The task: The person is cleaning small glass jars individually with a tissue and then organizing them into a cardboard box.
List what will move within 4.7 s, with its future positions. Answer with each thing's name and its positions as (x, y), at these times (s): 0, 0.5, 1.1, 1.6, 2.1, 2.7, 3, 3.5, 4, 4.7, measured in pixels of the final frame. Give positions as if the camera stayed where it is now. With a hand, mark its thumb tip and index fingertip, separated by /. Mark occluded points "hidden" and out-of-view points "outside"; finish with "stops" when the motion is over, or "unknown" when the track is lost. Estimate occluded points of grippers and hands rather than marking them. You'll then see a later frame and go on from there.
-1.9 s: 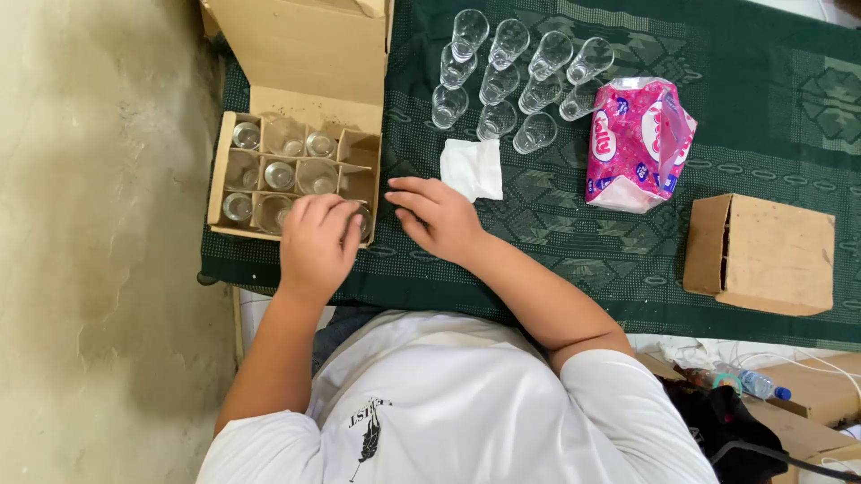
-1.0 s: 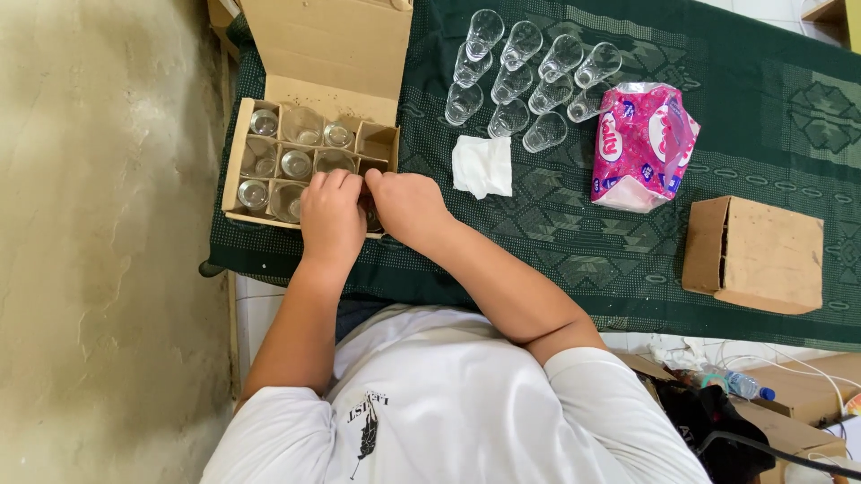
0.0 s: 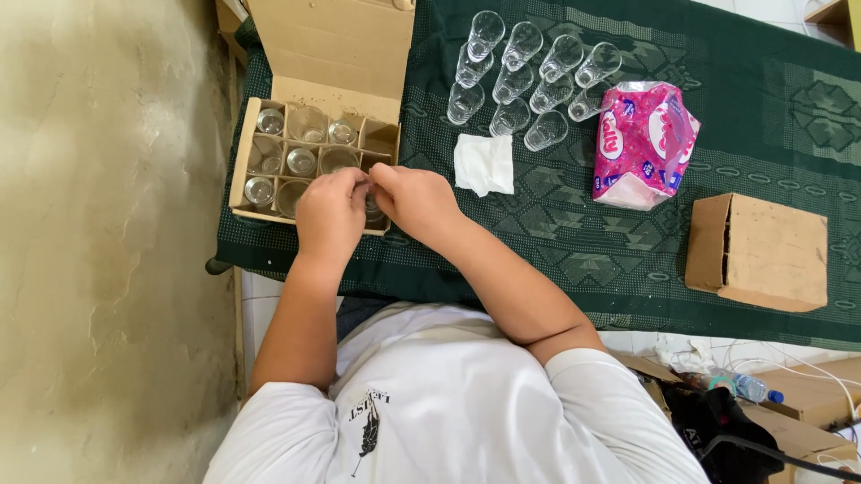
small clear glass: (373, 203) (385, 181) (525, 128) (542, 128) (514, 130) (469, 117) (492, 131) (515, 135) (475, 110) (554, 72)
white tissue: (484, 164) (484, 164) (484, 164) (484, 164) (484, 164) (496, 156) (564, 133) (532, 124) (495, 148) (599, 49)
left hand: (362, 190)/(365, 182) (365, 155)/(374, 159) (503, 131)/(521, 93) (523, 123)/(537, 103) (492, 115)/(510, 101) (454, 103)/(470, 86) (480, 118)/(488, 111) (504, 127)/(513, 118) (449, 105)/(483, 91) (567, 86)/(547, 56)
right hand: (382, 191)/(378, 185) (370, 212)/(379, 146) (494, 151)/(529, 99) (517, 141)/(548, 106) (546, 144)/(548, 107) (492, 167)/(494, 160) (562, 149)/(578, 118) (533, 146)/(535, 118) (502, 161)/(501, 144) (586, 85)/(605, 48)

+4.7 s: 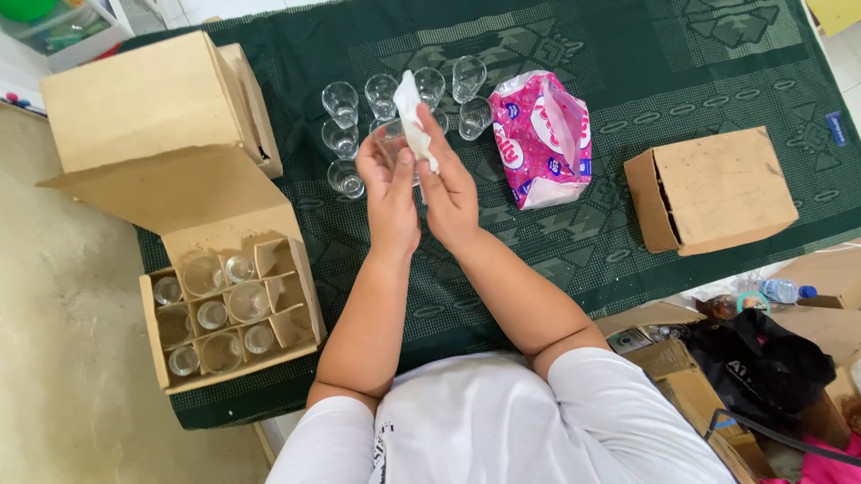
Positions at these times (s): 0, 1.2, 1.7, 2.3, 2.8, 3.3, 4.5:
small clear glass: (394, 145) (388, 192) (375, 195) (387, 196) (349, 197) (389, 194) (358, 203)
white tissue: (414, 121) (408, 175) (409, 199) (397, 181) (379, 215) (406, 182) (398, 217)
left hand: (411, 155)/(383, 128) (412, 199)/(382, 167) (358, 204)/(359, 167) (407, 217)/(372, 175) (338, 207)/(336, 184) (403, 214)/(388, 176) (309, 217)/(352, 184)
right hand: (420, 158)/(416, 122) (416, 206)/(409, 184) (427, 207)/(418, 197) (407, 214)/(399, 193) (400, 220)/(383, 225) (427, 211)/(425, 183) (414, 210)/(399, 212)

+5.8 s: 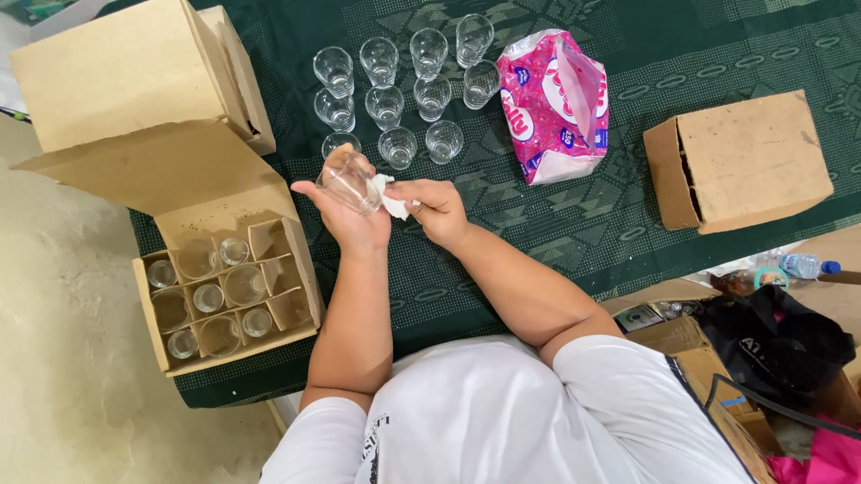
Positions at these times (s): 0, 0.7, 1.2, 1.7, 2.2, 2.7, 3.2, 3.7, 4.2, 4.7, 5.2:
small clear glass: (351, 184) (413, 197) (403, 199) (406, 200) (398, 178) (376, 198) (382, 203) (377, 200) (379, 210) (367, 214) (371, 204)
white tissue: (391, 196) (389, 157) (419, 150) (411, 161) (433, 153) (385, 201) (388, 210) (385, 207) (411, 217) (432, 157) (412, 209)
left hand: (290, 191)/(346, 150) (439, 184)/(410, 172) (431, 197)/(394, 178) (437, 200)/(398, 183) (434, 195)/(381, 160) (307, 221)/(378, 173) (319, 226)/(382, 180) (322, 215)/(379, 169) (318, 190)/(380, 177) (305, 182)/(367, 173) (306, 182)/(369, 168)
right hand: (404, 198)/(389, 193) (412, 183)/(402, 168) (434, 162)/(425, 150) (428, 167)/(427, 154) (452, 178)/(451, 171) (382, 230)/(381, 207) (392, 221)/(392, 220) (394, 222)/(376, 211) (409, 234)/(418, 232) (431, 169)/(446, 178) (423, 211)/(426, 209)

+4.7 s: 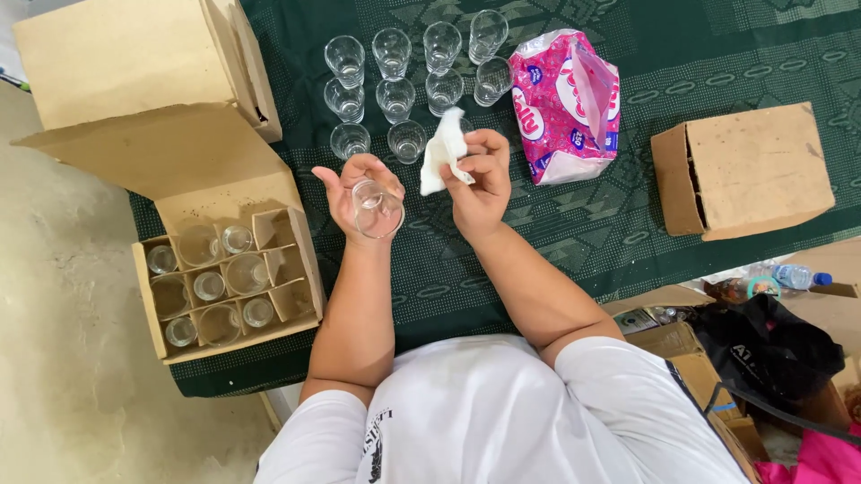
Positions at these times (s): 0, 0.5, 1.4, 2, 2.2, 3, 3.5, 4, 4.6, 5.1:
small clear glass: (375, 207) (379, 197) (396, 186) (382, 180) (385, 177) (411, 191) (428, 208) (423, 202) (413, 154) (420, 164)
white tissue: (445, 152) (424, 204) (403, 200) (437, 190) (443, 162) (446, 154) (471, 138) (462, 138) (435, 146) (429, 162)
left hand: (314, 172)/(377, 165) (316, 172)/(379, 161) (360, 163)/(395, 167) (324, 160)/(368, 159) (327, 157)/(370, 152) (382, 161)/(406, 151) (419, 175)/(434, 168) (408, 174)/(423, 154) (426, 171)/(386, 133) (439, 183)/(404, 142)
right hand: (444, 164)/(459, 174) (434, 206)/(438, 204) (409, 206)/(391, 202) (424, 194)/(431, 202) (440, 169)/(442, 154) (458, 158)/(443, 152) (488, 131)/(486, 131) (471, 135)/(479, 125) (448, 165)/(460, 137) (437, 168)/(446, 134)

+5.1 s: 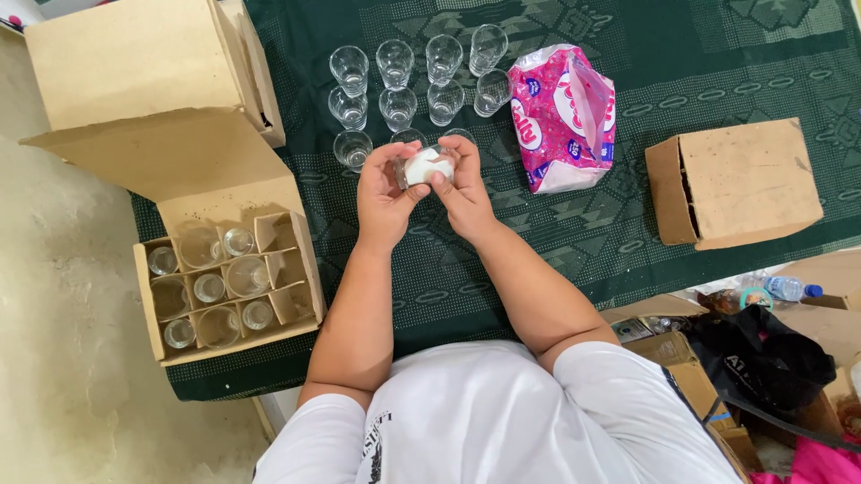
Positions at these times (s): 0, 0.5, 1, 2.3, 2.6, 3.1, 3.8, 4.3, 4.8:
small clear glass: (417, 168) (420, 171) (406, 164) (395, 168) (404, 168) (405, 167) (393, 176) (393, 184) (391, 184)
white tissue: (426, 167) (435, 169) (452, 148) (392, 171) (401, 170) (410, 171) (395, 180) (395, 187) (403, 185)
left hand: (436, 187)/(402, 147) (437, 191)/(404, 150) (407, 183)/(380, 141) (386, 182)/(379, 132) (398, 188)/(377, 131) (396, 186)/(373, 128) (395, 176)/(379, 141) (401, 190)/(377, 158) (402, 192)/(376, 165)
right hand: (434, 172)/(443, 140) (430, 178)/(450, 163) (450, 168)/(474, 173) (394, 221)/(396, 217) (416, 205)/(428, 186) (415, 192)/(451, 155) (395, 211)/(412, 221) (413, 204)/(383, 205) (412, 204)/(421, 216)

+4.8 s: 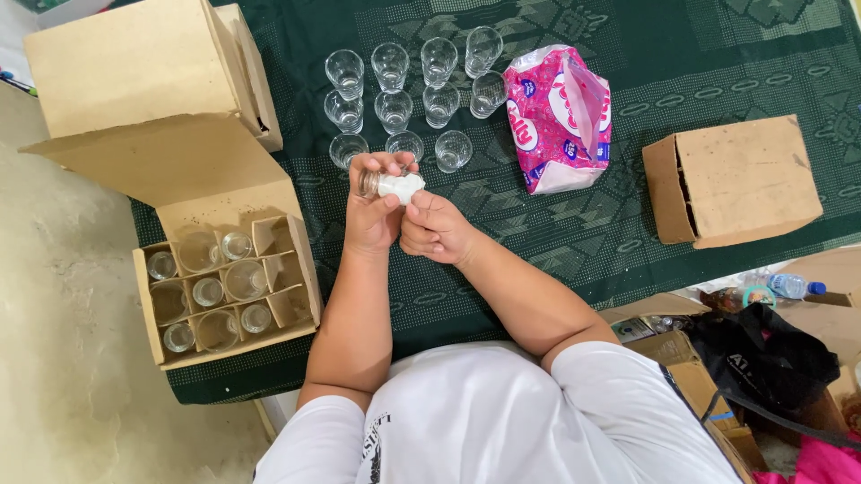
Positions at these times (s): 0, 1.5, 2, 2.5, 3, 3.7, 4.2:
small clear glass: (389, 186) (395, 181) (385, 178) (370, 156) (407, 179) (393, 181) (369, 164)
white tissue: (401, 187) (407, 182) (395, 187) (435, 158) (405, 185) (410, 188) (438, 176)
left hand: (400, 194)/(374, 167) (405, 193)/(380, 163) (366, 169)/(365, 143) (341, 158)/(352, 130) (408, 192)/(398, 157) (398, 176)/(387, 156) (325, 165)/(356, 132)
right hand: (410, 205)/(419, 218) (417, 190)/(428, 152) (413, 202)/(415, 160) (445, 164)/(446, 163) (413, 179)/(409, 182) (416, 201)/(402, 186) (440, 181)/(436, 174)

